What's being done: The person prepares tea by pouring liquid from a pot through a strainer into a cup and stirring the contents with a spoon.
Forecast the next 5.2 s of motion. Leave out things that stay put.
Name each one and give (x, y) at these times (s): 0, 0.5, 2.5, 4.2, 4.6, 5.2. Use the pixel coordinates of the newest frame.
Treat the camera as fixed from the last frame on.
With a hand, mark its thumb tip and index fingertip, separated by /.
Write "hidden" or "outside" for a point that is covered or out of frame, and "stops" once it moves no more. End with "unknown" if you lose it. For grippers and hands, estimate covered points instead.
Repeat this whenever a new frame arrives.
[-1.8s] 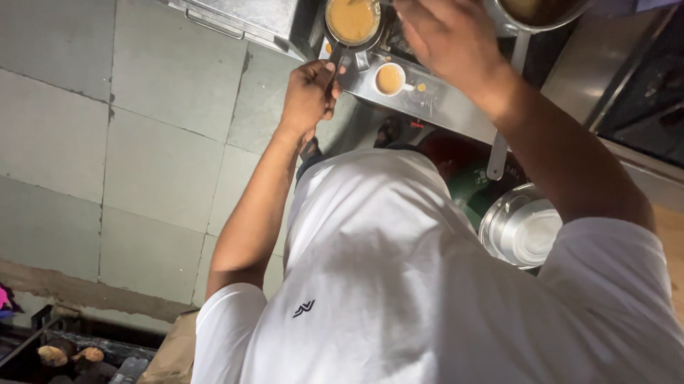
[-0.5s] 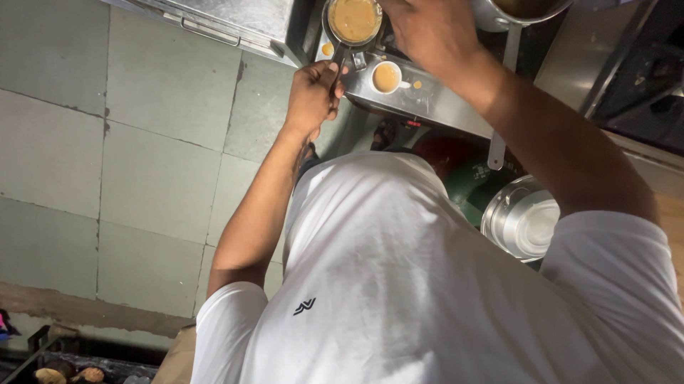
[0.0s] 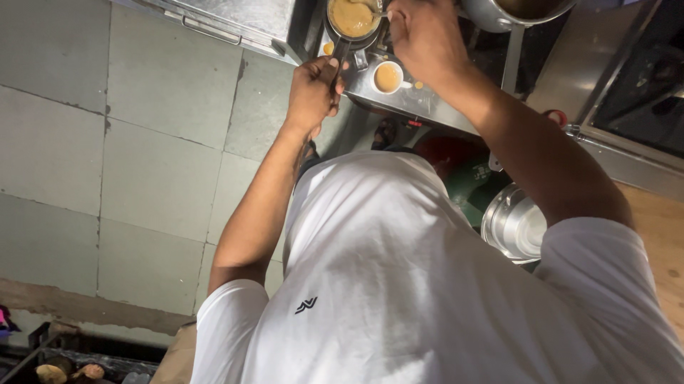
metal spoon: (372, 9) (382, 4) (383, 11) hidden hidden (389, 11)
right hand: (394, 18)/(394, 20) (412, 12)/(395, 4) (403, 18)/(398, 18) (419, 7)/(417, 14) (408, 9)/(409, 15) (412, 19)/(407, 22)

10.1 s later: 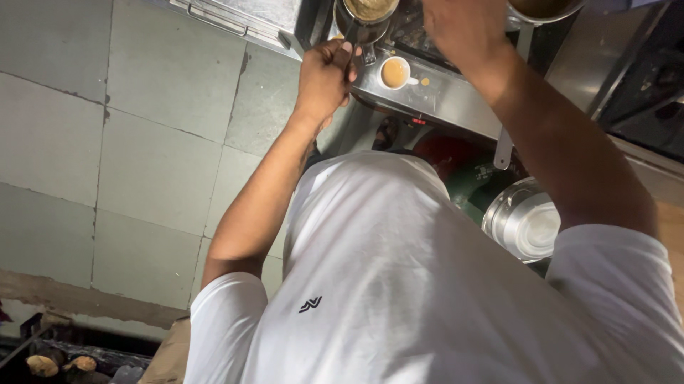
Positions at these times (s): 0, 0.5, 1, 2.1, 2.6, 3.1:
tea strainer with dark handle: (369, 11) (366, 13) (365, 8) (360, 2) (359, 4) (353, 14)
left hand: (348, 42)/(362, 54) (345, 55)/(358, 68) (344, 45)/(358, 59) (338, 43)/(352, 55) (339, 45)/(352, 58) (336, 49)/(348, 62)
right hand: (435, 4)/(430, 9) (440, 10)/(429, 4) outside/(440, 6) outside outside unknown

